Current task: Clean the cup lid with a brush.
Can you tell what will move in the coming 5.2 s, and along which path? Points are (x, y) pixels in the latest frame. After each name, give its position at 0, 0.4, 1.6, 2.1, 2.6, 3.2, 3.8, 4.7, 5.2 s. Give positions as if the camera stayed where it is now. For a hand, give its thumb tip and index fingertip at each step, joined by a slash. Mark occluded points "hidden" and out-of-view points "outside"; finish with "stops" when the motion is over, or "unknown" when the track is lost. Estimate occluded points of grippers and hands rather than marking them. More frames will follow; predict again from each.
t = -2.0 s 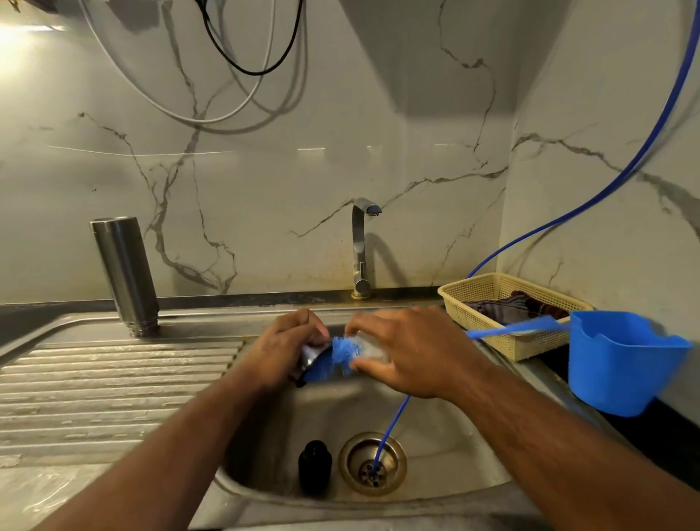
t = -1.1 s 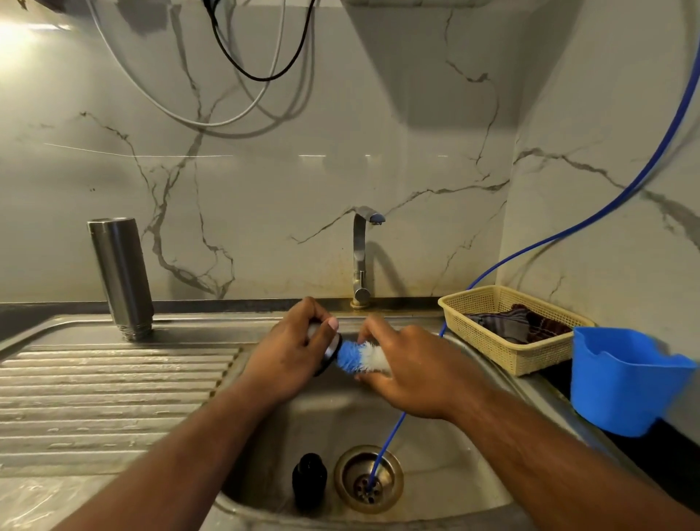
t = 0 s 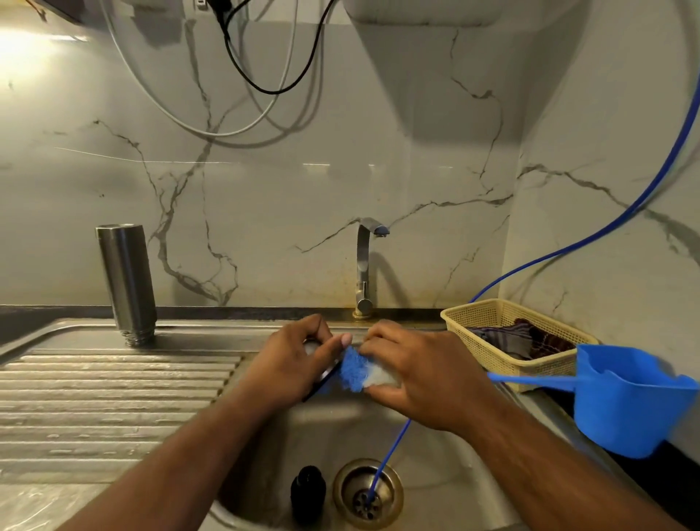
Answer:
steel cup lid: (320, 363) (301, 333) (306, 333) (315, 335) (300, 319) (324, 342) (325, 335) (451, 390) (447, 390)
blue and white bottle brush: (378, 373) (364, 378) (368, 368) (352, 358) (384, 362) (389, 344) (393, 263) (643, 333) (643, 330)
left hand: (352, 333)/(334, 350) (338, 313)/(315, 310) (343, 323)/(318, 312) (338, 301)/(327, 314) (324, 318)/(298, 299) (341, 370)/(326, 290) (350, 356)/(332, 309) (476, 421)/(465, 368) (469, 418)/(457, 367)
right hand: (360, 389)/(354, 348) (331, 379)/(343, 381) (326, 372)/(335, 319) (337, 352)/(335, 335) (354, 351)/(360, 316) (357, 338)/(368, 315) (358, 267)/(361, 232) (668, 356)/(606, 330) (664, 352)/(599, 307)

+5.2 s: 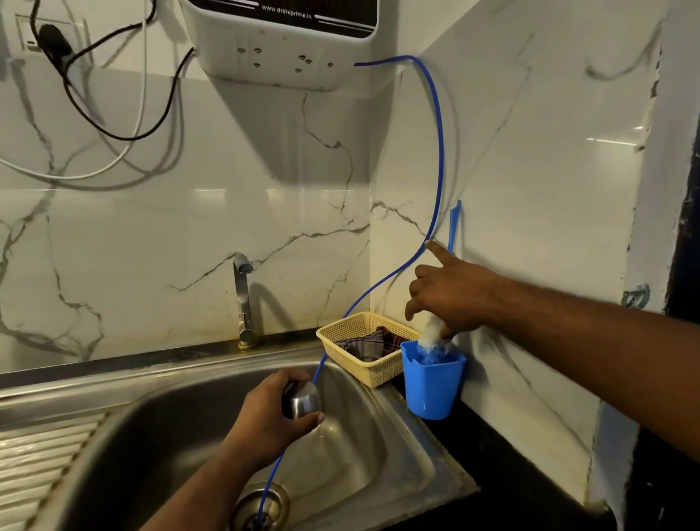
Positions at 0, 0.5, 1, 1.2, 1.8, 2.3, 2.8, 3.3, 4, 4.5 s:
steel cup lid: (302, 400) (269, 379) (263, 384) (259, 379) (255, 376) (256, 379) (253, 353) (252, 376) (249, 359) (249, 357)
left hand: (321, 419)/(310, 379) (293, 399)/(272, 352) (221, 398)/(212, 371) (223, 350)/(229, 325) (223, 346)/(243, 312) (247, 357)/(251, 372) (240, 350)/(259, 351) (247, 349)/(266, 356) (256, 370)/(247, 340) (252, 365)/(242, 332)
right hand: (441, 339)/(407, 313) (277, 354)/(289, 323) (247, 384)/(271, 374) (243, 386)/(262, 368) (242, 380)/(263, 361) (240, 394)/(261, 368) (248, 358)/(259, 343) (257, 346)/(252, 353) (246, 350)/(250, 353) (256, 338)/(258, 346)

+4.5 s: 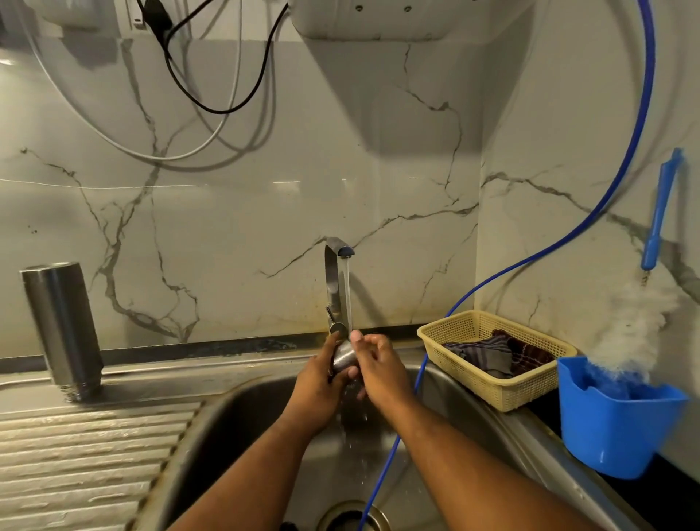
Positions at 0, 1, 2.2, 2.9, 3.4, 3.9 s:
steel cup lid: (346, 357) (350, 363) (349, 372) (347, 376) (356, 370) (357, 363)
left hand: (350, 367)/(338, 327) (333, 361)/(349, 342) (338, 394)/(354, 386) (327, 379)/(341, 387) (356, 384)/(354, 349) (353, 389)/(356, 367)
right hand: (354, 335)/(355, 345) (363, 347)/(355, 350) (341, 391)/(351, 346) (327, 377)/(351, 362) (360, 353)/(350, 368) (350, 381)/(367, 336)

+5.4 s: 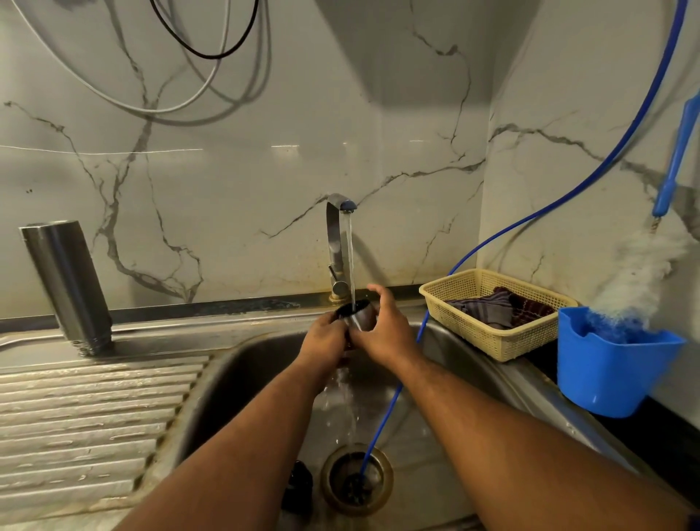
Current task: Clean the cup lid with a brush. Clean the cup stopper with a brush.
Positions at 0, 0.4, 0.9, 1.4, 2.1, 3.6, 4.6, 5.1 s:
steel cup lid: (357, 317) (354, 323) (307, 284) (319, 409) (155, 319) (142, 328) stops
black cup stopper: (299, 487) (299, 487) (299, 487) (299, 487) (299, 487) (299, 487) (367, 331) (361, 321)
left hand: (346, 322)/(358, 318) (363, 328)/(351, 312) (275, 388)/(273, 340) (233, 382)/(237, 352) (146, 376)/(139, 363) (291, 469)/(323, 425) (341, 352)/(339, 327) (348, 369)/(355, 323)
right hand: (347, 327)/(367, 287) (367, 297)/(359, 343) (292, 281)/(318, 254) (291, 405)/(310, 387) (140, 324)/(157, 304) (366, 387)/(366, 374) (354, 336)/(369, 315) (348, 333)/(367, 305)

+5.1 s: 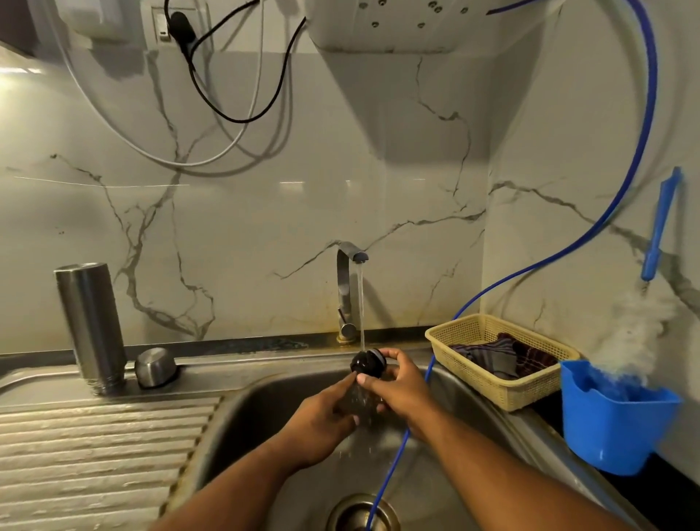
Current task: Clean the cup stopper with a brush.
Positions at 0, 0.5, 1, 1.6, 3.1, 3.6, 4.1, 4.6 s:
blue and white bottle brush: (633, 332) (633, 332) (633, 332) (633, 332) (622, 338) (629, 332) (636, 307) (629, 289)
black cup stopper: (369, 365) (359, 373) (361, 371) (354, 365) (381, 421) (369, 421) (366, 426) (342, 393)
left hand: (357, 416)/(365, 369) (325, 361)/(330, 317) (334, 362)/(343, 312) (362, 377)/(362, 353) (387, 411)/(389, 414) (380, 402)/(385, 410) (378, 400)/(385, 411) (352, 393)/(353, 388)
right hand: (357, 378)/(375, 350) (355, 390)/(364, 358) (361, 391)/(368, 354) (369, 350)/(352, 371) (660, 350)/(600, 332) (675, 346)/(614, 325) (684, 321)/(620, 297) (608, 304)/(653, 291)

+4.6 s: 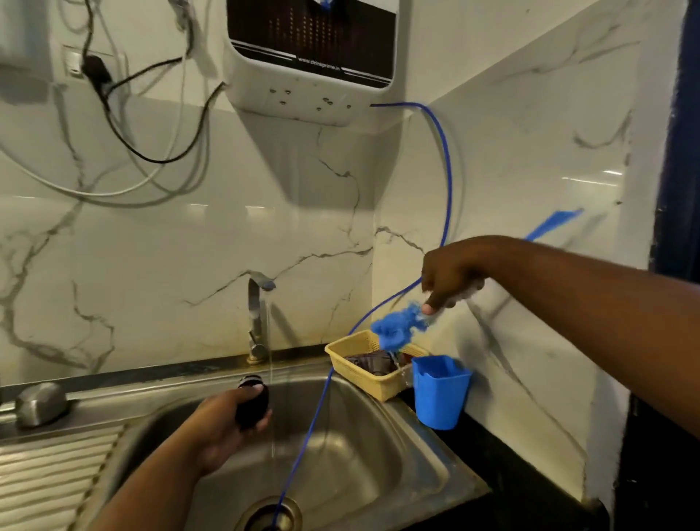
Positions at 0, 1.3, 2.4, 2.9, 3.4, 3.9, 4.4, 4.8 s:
blue and white bottle brush: (437, 305) (291, 368) (294, 359) (286, 369) (283, 372) (286, 369) (278, 377) (278, 375)
black cup stopper: (252, 402) (210, 390) (208, 376) (205, 389) (207, 387) (210, 383) (210, 384) (210, 377)
left hand: (260, 396)/(261, 394) (192, 380)/(220, 385) (188, 369)/(206, 366) (183, 371)/(211, 378) (191, 366)/(215, 377) (200, 376)/(214, 374) (196, 382)/(209, 376) (194, 376)/(210, 373)
right hand: (425, 315)/(449, 306) (276, 378)/(265, 342) (276, 372)/(270, 334) (268, 381)/(259, 345) (264, 382)/(259, 343) (264, 378)/(262, 340) (260, 384)/(257, 345) (260, 383)/(258, 345)

